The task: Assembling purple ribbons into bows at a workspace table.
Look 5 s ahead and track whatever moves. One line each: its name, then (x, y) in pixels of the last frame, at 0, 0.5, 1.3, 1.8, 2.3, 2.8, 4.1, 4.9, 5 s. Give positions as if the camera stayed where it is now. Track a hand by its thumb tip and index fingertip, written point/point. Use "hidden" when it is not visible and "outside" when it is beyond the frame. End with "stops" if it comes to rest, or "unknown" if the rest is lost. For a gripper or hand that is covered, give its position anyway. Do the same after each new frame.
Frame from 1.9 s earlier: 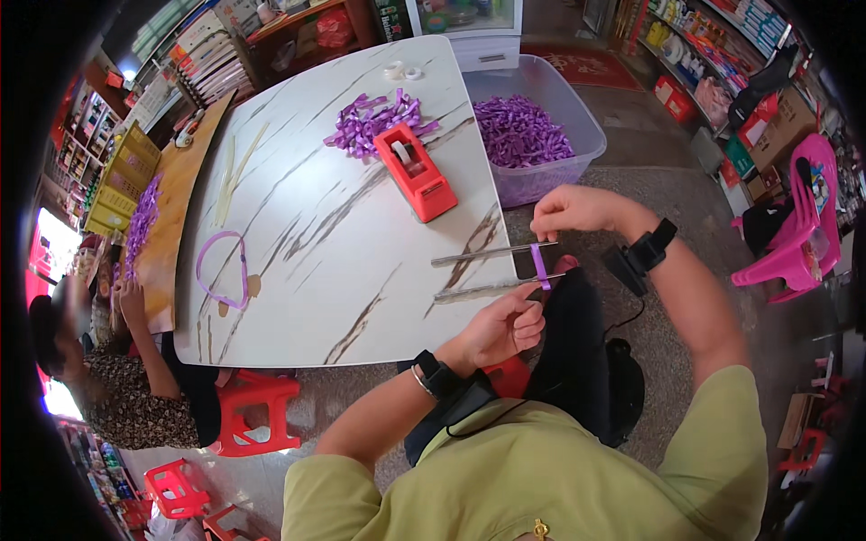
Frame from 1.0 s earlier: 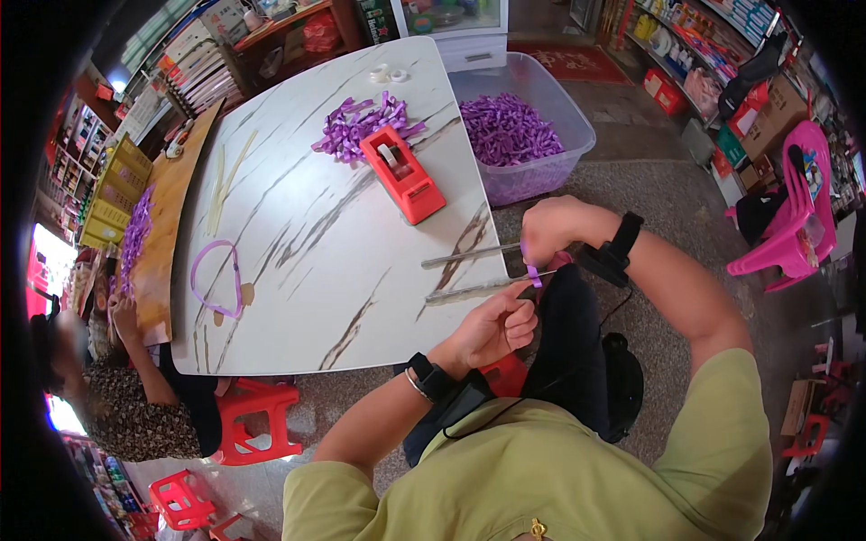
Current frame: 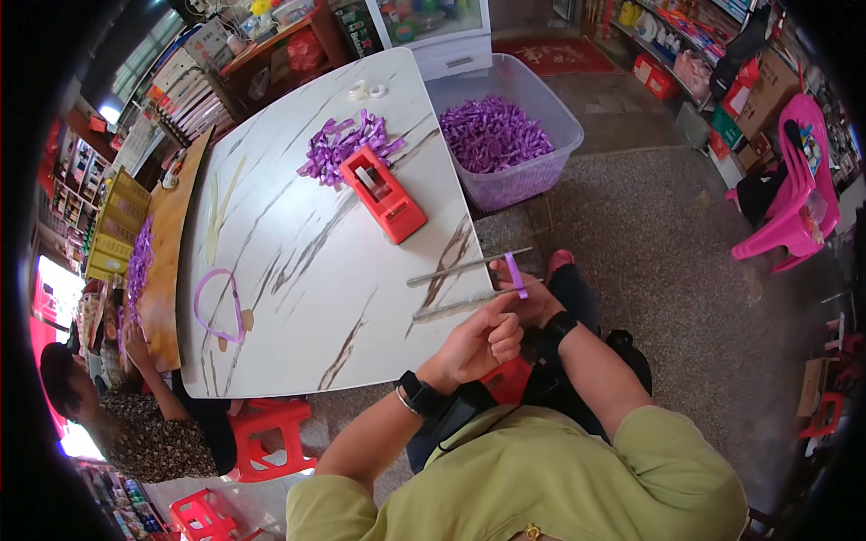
right hand: (501, 272)/(484, 266) (501, 271)/(496, 278) (526, 257)/(524, 270) (526, 256)/(522, 265) (523, 258)/(524, 263) (531, 257)/(529, 264) (526, 258)/(518, 271) (518, 266)/(520, 270) (516, 267)/(516, 270)

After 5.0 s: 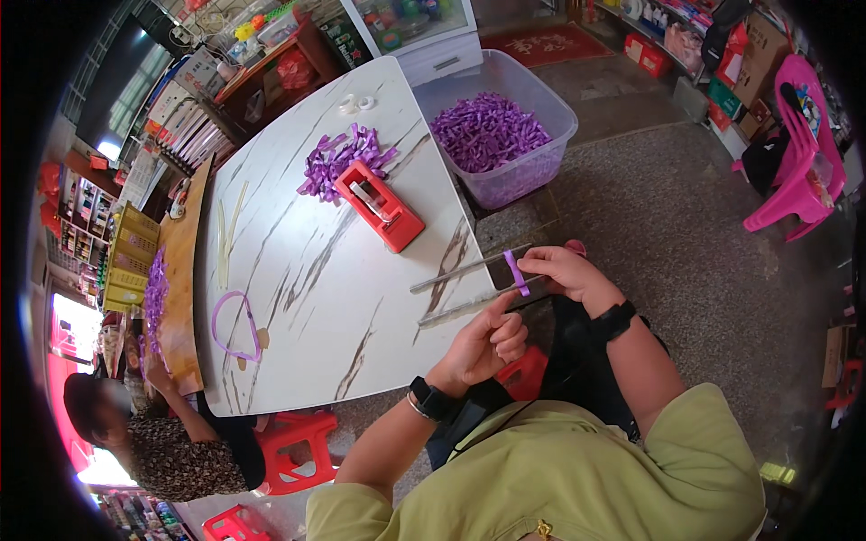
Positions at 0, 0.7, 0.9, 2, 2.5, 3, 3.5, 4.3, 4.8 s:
purple ribbon loop: (516, 272) (513, 273) (513, 277) (520, 192) hidden hidden hidden hidden hidden
purple ribbon loop: (235, 325) (235, 325) (235, 325) (235, 325) (235, 325) (235, 320) (307, 335) (428, 374) (467, 362)
left hand: (507, 316)/(524, 290) (497, 344)/(505, 302) outside outside (302, 367)/(280, 357) (260, 311)/(253, 312) (300, 328)/(302, 332) (416, 348)/(447, 348) (426, 340)/(448, 364)
right hand: (521, 263)/(521, 266) (522, 251)/(500, 261) (505, 257)/(497, 268) (505, 178)/(510, 184) (340, 155)/(340, 154) (517, 294)/(491, 285) (484, 328)/(465, 312) (485, 330)/(488, 346) (536, 316)/(548, 342)

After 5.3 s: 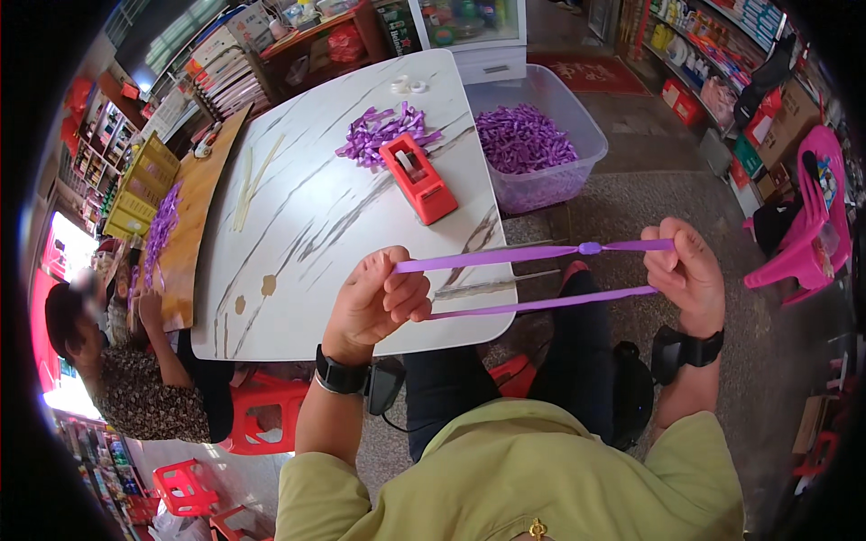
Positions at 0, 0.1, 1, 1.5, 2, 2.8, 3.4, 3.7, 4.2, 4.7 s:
purple ribbon loop: (534, 270) (536, 271) (587, 342) (608, 323) (593, 287) (533, 279) (530, 274) (533, 291) (551, 334) (552, 338)
left hand: (373, 247)/(382, 287) (377, 247)/(385, 285) (550, 333)/(565, 317) (589, 332)/(588, 341) (531, 247)/(534, 245) (521, 241)/(519, 236) stops
right hand: (685, 228)/(677, 263) (677, 234)/(671, 266) (614, 318)/(606, 331) (619, 311)/(610, 329) (603, 256)/(596, 263) (534, 262)/(529, 263) (533, 278)/(529, 275) (544, 330)/(538, 329) (566, 434)/(568, 426) (569, 437)/(568, 432)

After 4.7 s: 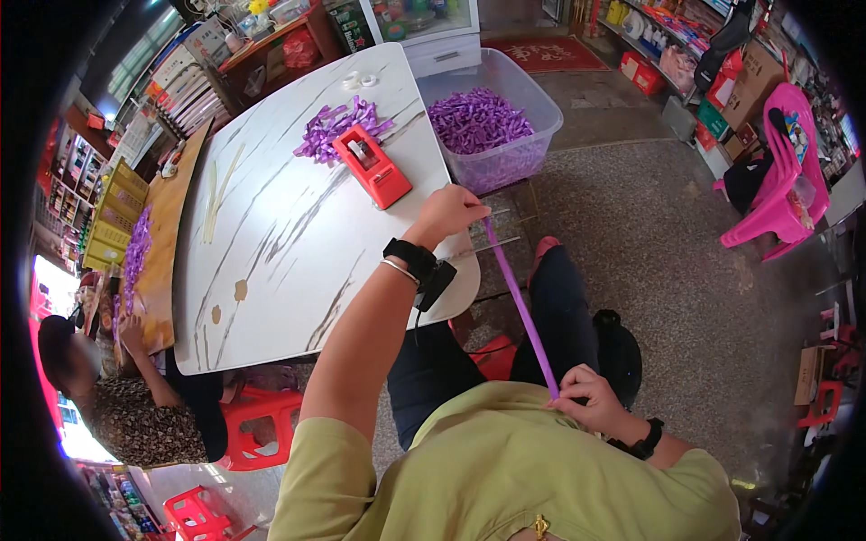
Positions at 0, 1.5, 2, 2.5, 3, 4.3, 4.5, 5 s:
purple ribbon loop: (521, 306) (513, 195) (472, 183) (478, 215) (493, 255) (508, 275) stops
right hand: (554, 407)/(552, 401) (529, 123)/(509, 141) (453, 112)/(442, 123) (462, 163)/(454, 172) (499, 284)/(498, 290) (532, 336)/(528, 338) stops

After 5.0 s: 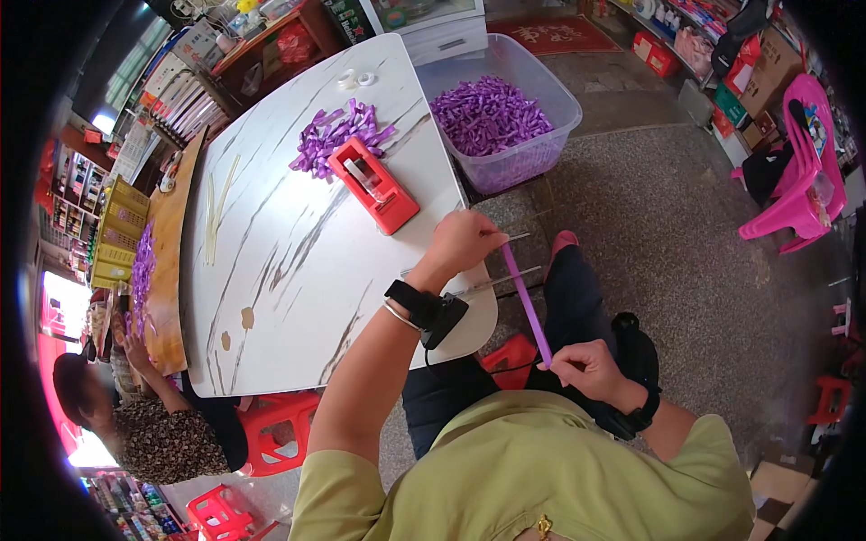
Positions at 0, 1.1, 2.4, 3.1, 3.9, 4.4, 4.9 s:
purple ribbon loop: (526, 303) (502, 242) (506, 260) stops
left hand: (502, 239)/(494, 240) (491, 228)/(486, 228) (499, 242)/(491, 241) (501, 240)/(493, 240) (502, 239)/(493, 239) (504, 238)/(494, 238) (495, 265)/(495, 273)
right hand: (553, 366)/(549, 370) (495, 193)/(483, 201) (510, 271)/(504, 285) (517, 276)/(510, 282) (516, 273)/(509, 273) (519, 278)/(513, 276) (517, 279)/(515, 283)

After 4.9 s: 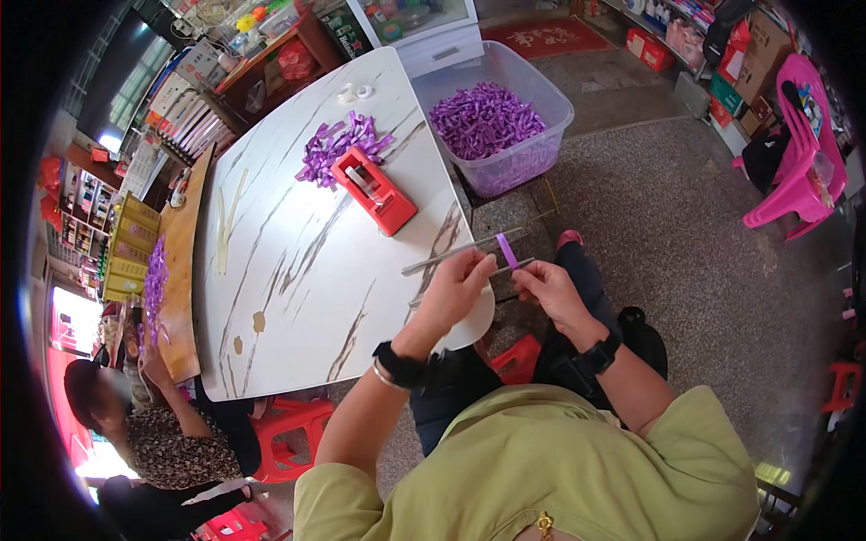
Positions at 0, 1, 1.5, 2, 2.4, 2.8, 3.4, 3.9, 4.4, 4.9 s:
left hand: (491, 259)/(492, 267) (494, 277)/(517, 273) (503, 288)/(515, 275) (508, 289)/(512, 278) (508, 288)/(505, 287) (508, 289)/(500, 297) (508, 293)/(512, 279) (506, 293)/(514, 276) (506, 293)/(516, 274) (506, 292)/(521, 271)
right hand: (515, 273)/(514, 278) (529, 264)/(529, 276) (424, 190)/(429, 193) (373, 187)/(384, 192) (393, 212)/(402, 217) (408, 221)/(414, 227) (418, 213)/(427, 210) (487, 217)/(501, 221) (511, 248)/(527, 245) (517, 247)/(529, 240)

